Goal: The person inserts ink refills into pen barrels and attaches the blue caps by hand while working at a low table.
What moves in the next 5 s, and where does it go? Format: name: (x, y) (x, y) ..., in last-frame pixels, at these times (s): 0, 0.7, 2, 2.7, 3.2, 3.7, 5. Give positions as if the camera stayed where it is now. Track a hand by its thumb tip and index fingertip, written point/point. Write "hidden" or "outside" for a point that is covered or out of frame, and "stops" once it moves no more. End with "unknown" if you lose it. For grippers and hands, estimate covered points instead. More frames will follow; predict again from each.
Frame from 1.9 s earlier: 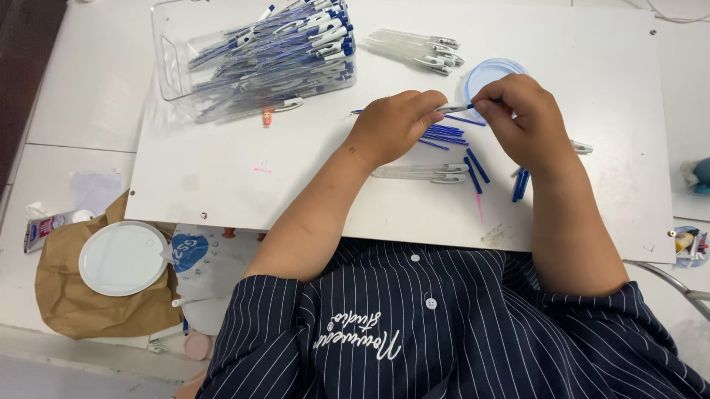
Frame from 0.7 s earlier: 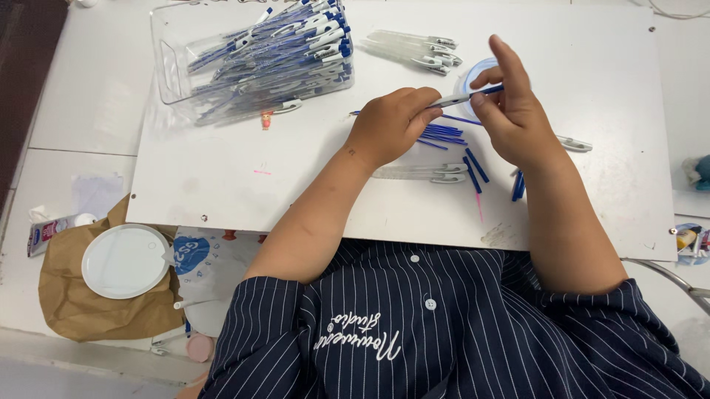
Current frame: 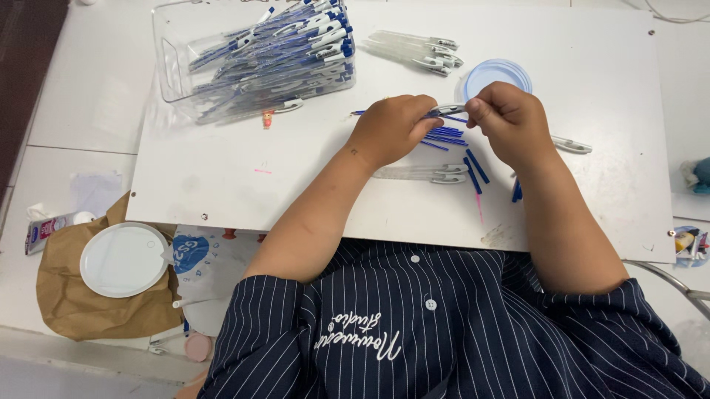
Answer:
left hand: (436, 117)/(437, 110) (441, 121)/(443, 110) (438, 120)/(440, 112) (254, 48)/(259, 7) (292, 38)/(309, 6) (382, 109)/(386, 111) (311, 128)/(303, 107)
right hand: (468, 97)/(469, 112) (479, 82)/(471, 118) (477, 83)/(471, 121) (534, 67)/(525, 72) (513, 75)/(512, 83) (504, 91)/(503, 89) (545, 87)/(537, 92)

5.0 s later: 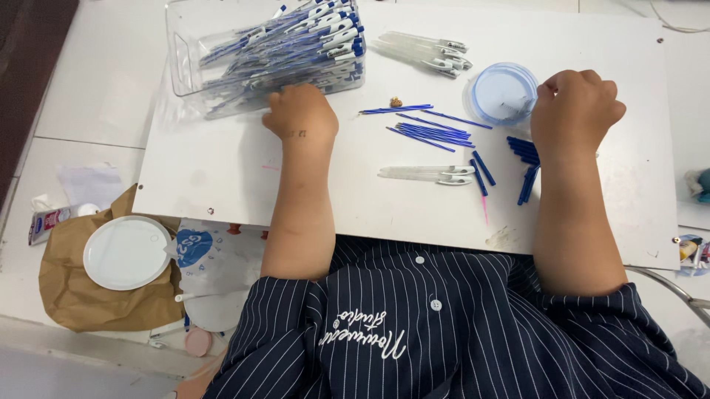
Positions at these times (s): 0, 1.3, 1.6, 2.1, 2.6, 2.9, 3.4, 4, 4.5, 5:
clear pen barrel with white clip: hidden (429, 109) (430, 109) (432, 112) (417, 88) (420, 97) (417, 95) (423, 116) (407, 77) (417, 93)
thin blue ink refill: (457, 119) (457, 119) (457, 119) (457, 119) (457, 119) (456, 118) (482, 92) (459, 112) hidden hidden
left hand: (320, 126)/(312, 104) (442, 110)/(451, 100) (444, 108)/(453, 101) (442, 112)/(452, 105) (419, 92)/(428, 81) (428, 97)/(433, 88) (421, 94)/(426, 89) (431, 117)/(437, 117) (412, 79)/(415, 67) (424, 92)/(426, 84)
right hand: (555, 92)/(547, 97) (476, 104)/(471, 100) (477, 104)/(472, 101) (470, 109)/(469, 104) (468, 116)/(464, 117) (467, 115)/(469, 118) (504, 99)/(500, 101) (479, 107)/(473, 110) (482, 135)/(487, 139) (486, 155)/(488, 162)

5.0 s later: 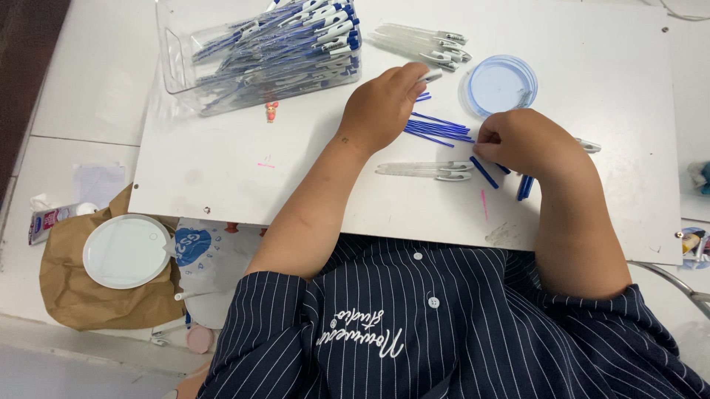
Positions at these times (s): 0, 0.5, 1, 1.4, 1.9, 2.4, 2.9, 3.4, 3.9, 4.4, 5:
clear pen barrel with white clip: (412, 85) (424, 95) (431, 106) (435, 114) (432, 110) (427, 110) (426, 124) (427, 111) (430, 115) (432, 107) (433, 109)
blue pen cap tube: (496, 163) (495, 109) (490, 89) (477, 94) (484, 86) (478, 97) (460, 121) (462, 111) (466, 111) (480, 93) (477, 100)
left hand: (420, 85)/(422, 76) (433, 95)/(439, 87) (438, 106)/(453, 101) (455, 121)/(443, 125) (454, 111)/(449, 124) (436, 114)/(437, 122) (427, 125)/(425, 136) (422, 118)/(427, 110) (434, 120)/(430, 130) (434, 110)/(427, 120) (433, 116)/(420, 123)
right hand: (484, 148)/(487, 155) (506, 93)/(506, 77) (514, 76)/(518, 73) (475, 95)/(477, 85) (480, 93)/(477, 91) (484, 99)/(478, 90) (461, 114)/(458, 121) (468, 105)/(466, 108) (472, 96)/(470, 114) (496, 85)/(482, 99) (493, 100)/(482, 114)

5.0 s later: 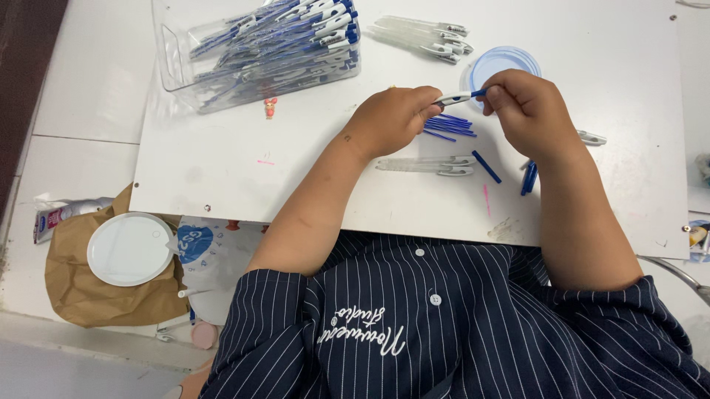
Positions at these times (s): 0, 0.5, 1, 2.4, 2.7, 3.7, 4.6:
clear pen barrel with white clip: (434, 103) (434, 102) (438, 106) (434, 91) (360, 21) hidden hidden
blue pen cap tube: (479, 93) (477, 87) (476, 96) (469, 77) hidden hidden hidden
left hand: (434, 110)/(420, 117) (432, 111)/(434, 117) (438, 114)/(428, 125) (430, 105)/(433, 93) (354, 30)/(358, 14) (415, 103)/(420, 90) (426, 150)/(422, 155)
right hand: (496, 93)/(484, 107) (488, 88)/(484, 87) (484, 88)/(481, 105) (523, 68)/(512, 81) (621, 35)/(607, 39) (525, 78)/(522, 71) (542, 99)/(550, 102)

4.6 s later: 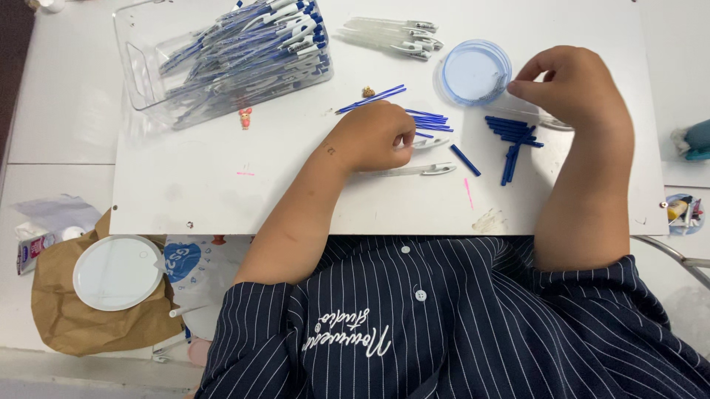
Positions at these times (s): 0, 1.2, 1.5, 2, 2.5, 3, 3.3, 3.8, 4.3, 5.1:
clear pen barrel with white clip: (408, 146) (373, 69) (378, 74) (382, 80) (385, 84) (389, 89) (391, 85) (402, 93) (398, 88) (389, 72)
left hand: (402, 146)/(399, 152) (374, 74)/(370, 74) (377, 78)/(375, 79) (383, 86)/(379, 86) (386, 90)/(386, 90) (389, 93)/(388, 95) (392, 91)/(390, 94) (402, 99)/(403, 102) (400, 96)/(400, 96) (386, 79)/(382, 85)
right hand: (511, 87)/(520, 90) (435, 113)/(431, 111) (437, 114)/(432, 111) (483, 89)/(476, 87) (473, 111)/(472, 99) (471, 108)/(471, 108) (473, 78)/(462, 72) (451, 82)/(445, 74) (430, 105)/(433, 85) (449, 95)/(446, 95)

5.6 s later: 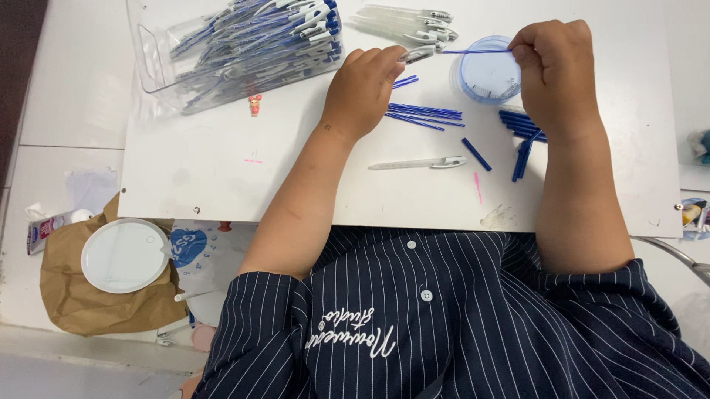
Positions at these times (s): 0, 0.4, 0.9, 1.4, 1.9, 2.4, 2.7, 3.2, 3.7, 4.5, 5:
clear pen barrel with white clip: (401, 60) (401, 68) (399, 56) (404, 70) (403, 76) (410, 85) (412, 86) (417, 86) (426, 96) stops
thin blue ink refill: (477, 51) (473, 56) (407, 50) hidden hidden hidden hidden hidden hidden hidden hidden
blue pen cap tube: (477, 154) (477, 154) (477, 154) (481, 149) (472, 100) (474, 67) (476, 68) (468, 75) (464, 91) (470, 89) (466, 84)
left hand: (394, 68)/(402, 63) (398, 75)/(404, 69) (398, 64)/(391, 70) (405, 75)/(392, 82) (407, 83)/(412, 67) (414, 89)/(426, 78) (415, 91)/(428, 79) (418, 91)/(429, 80) (431, 97)/(437, 86) stops
right hand: (526, 49)/(512, 53) (520, 49)/(510, 53) (493, 75)/(504, 74) (469, 145)/(472, 149) (473, 89)/(461, 78) (492, 56)/(503, 48) (497, 59)/(506, 51) (476, 69)/(483, 74) (468, 69)/(465, 96) (480, 57)/(471, 110) (471, 80)/(475, 83)

